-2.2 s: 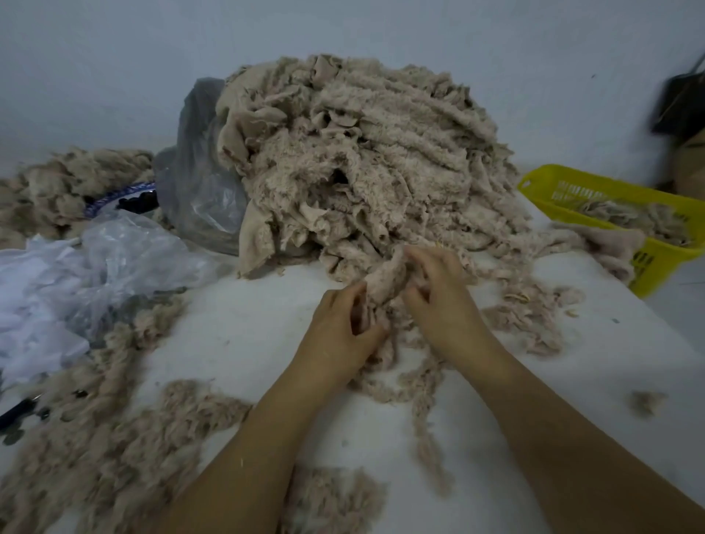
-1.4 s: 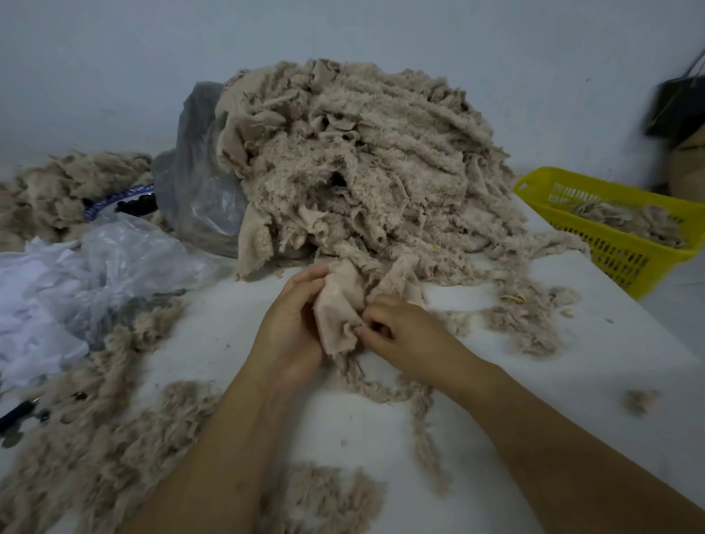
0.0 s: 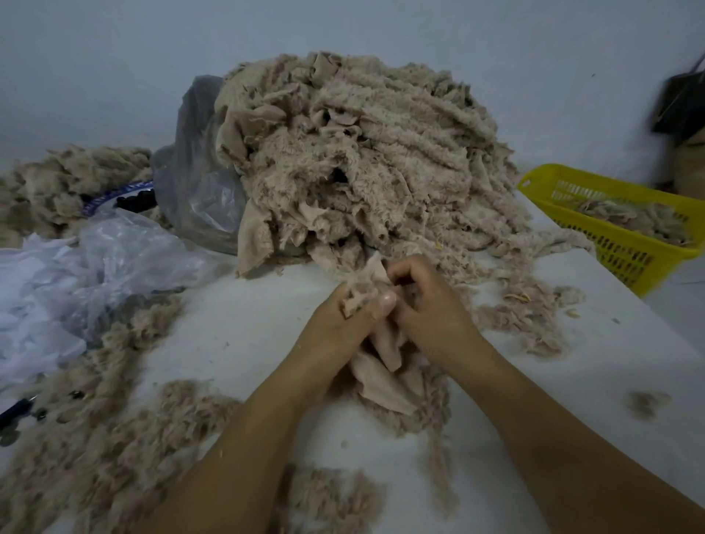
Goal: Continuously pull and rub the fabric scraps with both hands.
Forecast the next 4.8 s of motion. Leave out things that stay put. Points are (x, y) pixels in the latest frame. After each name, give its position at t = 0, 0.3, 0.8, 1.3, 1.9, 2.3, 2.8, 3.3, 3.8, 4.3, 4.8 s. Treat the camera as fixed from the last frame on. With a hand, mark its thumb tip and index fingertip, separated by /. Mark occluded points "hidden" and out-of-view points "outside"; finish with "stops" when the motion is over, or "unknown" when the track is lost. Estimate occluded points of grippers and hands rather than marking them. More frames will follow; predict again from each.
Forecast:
beige fabric piece: (378, 336) (360, 329) (345, 337) (338, 370) (401, 263) (320, 285) (319, 313) (314, 292) (310, 283) (357, 280) (626, 266)
left hand: (394, 296)/(389, 311) (330, 276)/(314, 301) (259, 271)/(256, 283) (298, 262)/(296, 284) (346, 275)/(346, 289) (328, 277)/(348, 277) (303, 276)/(329, 278) (276, 272)/(295, 243) (276, 266)/(285, 253) (384, 296)/(400, 291) (361, 293)/(386, 293)
right hand: (374, 285)/(384, 289) (387, 275)/(389, 288) (401, 267)/(400, 289) (329, 338)/(338, 303) (435, 258)/(426, 266) (380, 282)/(379, 306) (341, 321)/(343, 315) (418, 264)/(407, 300) (361, 343)/(368, 334) (347, 311)/(358, 307) (418, 266)/(422, 277)

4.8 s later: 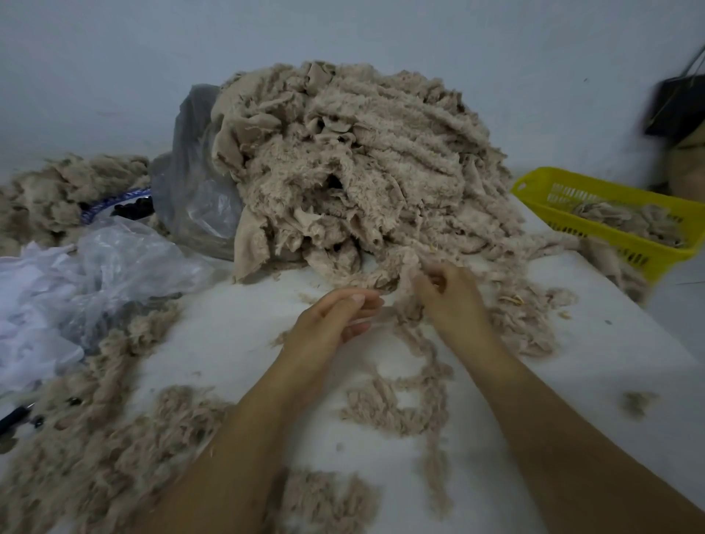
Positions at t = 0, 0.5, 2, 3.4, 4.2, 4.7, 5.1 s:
frayed beige fabric scrap: (402, 277) (314, 328) (343, 314) hidden hidden hidden hidden
frayed beige fabric strip: hidden hidden hidden (364, 285) (319, 309) (395, 297) (400, 278)
left hand: (356, 297)/(380, 297) (307, 272)/(326, 269) (340, 271)/(363, 280) (358, 294)/(377, 297) (319, 280)/(338, 291) (396, 308)/(393, 339) (351, 279)/(358, 314)
right hand: (412, 270)/(417, 281) (327, 362)/(347, 371) (338, 309)/(342, 302) (383, 314)/(390, 338) (332, 336)/(315, 359) (391, 272)/(379, 291) (449, 262)/(459, 271)

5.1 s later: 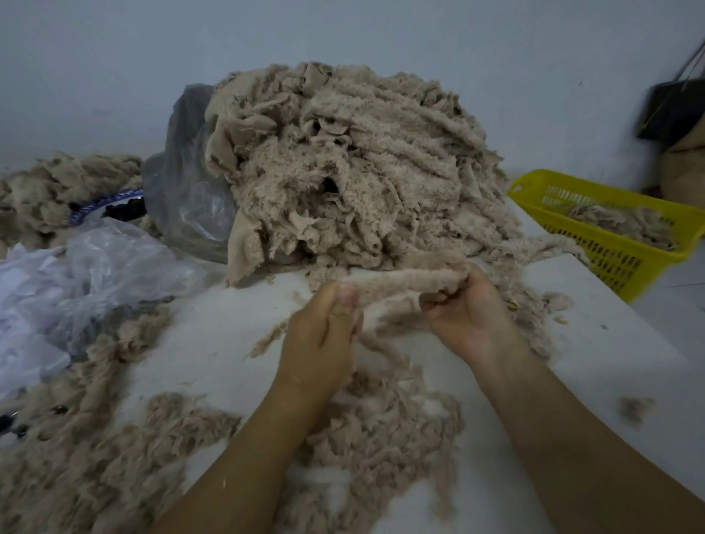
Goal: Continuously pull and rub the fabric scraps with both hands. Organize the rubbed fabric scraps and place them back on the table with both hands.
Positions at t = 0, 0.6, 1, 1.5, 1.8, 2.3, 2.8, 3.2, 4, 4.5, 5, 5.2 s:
frayed beige fabric strip: (397, 283) (385, 300) (343, 299) (323, 301) (334, 290) (376, 284) (376, 303) (393, 296) (429, 313) (379, 306) (356, 298) (391, 297)
left hand: (346, 285)/(354, 320) (333, 264)/(329, 284) (328, 272)/(342, 277) (298, 269)/(342, 269) (315, 281)/(336, 274) (384, 301)/(389, 287) (385, 273)/(390, 265) (381, 256)/(398, 269) (425, 315)/(437, 316) (354, 261)/(388, 279) (340, 261)/(366, 276) (392, 299)/(396, 292)
right hand: (445, 266)/(456, 276) (408, 270)/(389, 264) (400, 255)/(404, 304) (321, 331)/(333, 303) (371, 290)/(379, 302) (384, 262)/(385, 273) (364, 302)/(364, 319) (378, 290)/(365, 293) (408, 265)/(392, 287) (378, 293)/(376, 298) (401, 273)/(395, 277) (390, 278)/(390, 271)

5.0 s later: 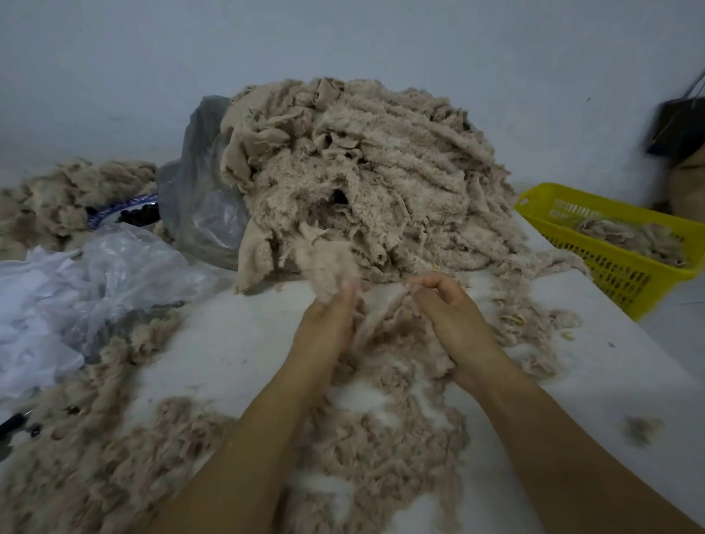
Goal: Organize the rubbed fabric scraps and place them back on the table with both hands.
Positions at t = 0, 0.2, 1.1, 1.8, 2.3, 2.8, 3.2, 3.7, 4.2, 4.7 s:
frayed beige fabric strip: (363, 308) (399, 309) (385, 297) (356, 298) (372, 292) (373, 313) (398, 336) (371, 319) (571, 218) hidden
beige fabric piece: (254, 257) (254, 257) (254, 257) (254, 257) (254, 257) (254, 257) (254, 257) (254, 257) (254, 257) (287, 261)
left hand: (349, 272)/(374, 287) (399, 310)/(403, 304) (404, 301)/(409, 286) (338, 274)/(367, 276) (379, 293)/(381, 280) (336, 275)/(372, 288) (366, 280)/(363, 336) (345, 272)/(376, 290) (328, 274)/(353, 275) (289, 251)/(298, 269)
right hand: (408, 286)/(403, 289) (398, 290)/(398, 283) (398, 284)/(392, 299) (429, 268)/(416, 278) (378, 288)/(376, 286) (403, 292)/(392, 301) (460, 258)/(436, 269) (397, 283)/(378, 275) (568, 245)/(512, 241) (440, 270)/(413, 292)

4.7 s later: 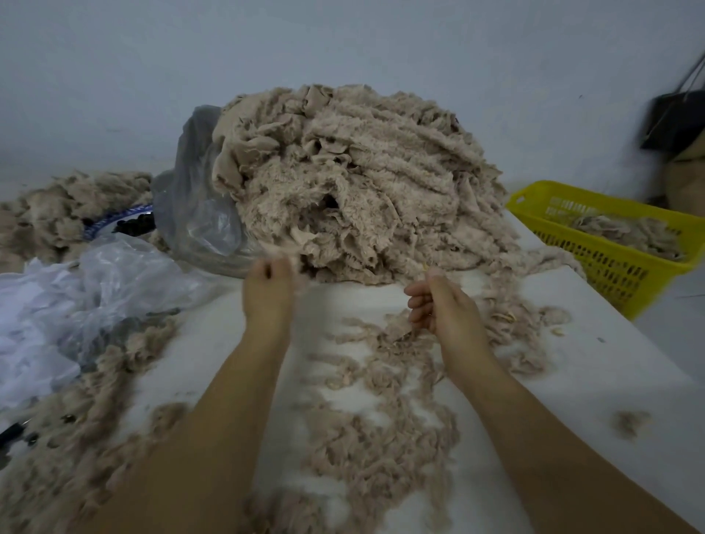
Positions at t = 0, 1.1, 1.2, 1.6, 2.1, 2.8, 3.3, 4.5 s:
beige fabric piece: (278, 266) (399, 307) (400, 307) (375, 311) (409, 320) (444, 298) (465, 278) (387, 313)
left hand: (281, 257)/(290, 273) (301, 275)/(299, 289) (323, 279)/(330, 301) (393, 317)/(395, 325) (345, 275)/(363, 272) (317, 265)/(310, 313) (277, 265)/(286, 296) (397, 298)/(383, 269)
right hand: (429, 270)/(403, 294) (428, 260)/(404, 282) (430, 261)/(407, 283) (376, 299)/(365, 309) (405, 279)/(374, 298) (462, 255)/(433, 272) (485, 262)/(458, 257) (409, 267)/(383, 277)

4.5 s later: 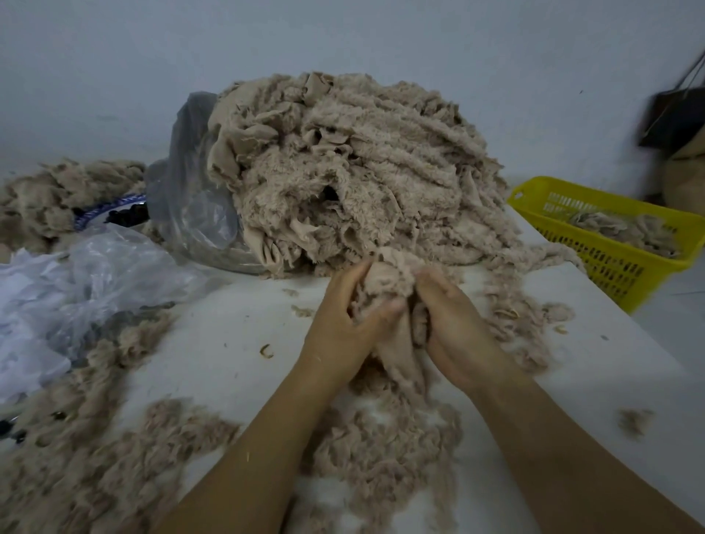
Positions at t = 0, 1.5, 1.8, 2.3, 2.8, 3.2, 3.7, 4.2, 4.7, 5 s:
beige fabric piece: (392, 308) (482, 269) (467, 267) (653, 202) hidden hidden hidden hidden hidden hidden
bunch of beige fabric shreds: (386, 449) (386, 449) (386, 449) (386, 449) (427, 459) (460, 467) (443, 464) (450, 511) (439, 525) (448, 506)
left hand: (400, 293)/(387, 263) (412, 303)/(413, 330) (460, 294)/(454, 302) (358, 297)/(362, 314) (378, 277)/(396, 307) (429, 285)/(453, 306) (407, 265)/(415, 279) (422, 273)/(445, 290) (403, 309)/(422, 305) (392, 274)/(407, 273)
right hand: (413, 262)/(386, 272) (507, 251)/(505, 259) (486, 250)/(485, 255) (604, 236)/(579, 248) (491, 280)/(483, 301) (492, 275)/(468, 299) (440, 266)/(417, 284) (460, 277)/(430, 294) (441, 303)/(410, 326) (435, 261)/(428, 271)

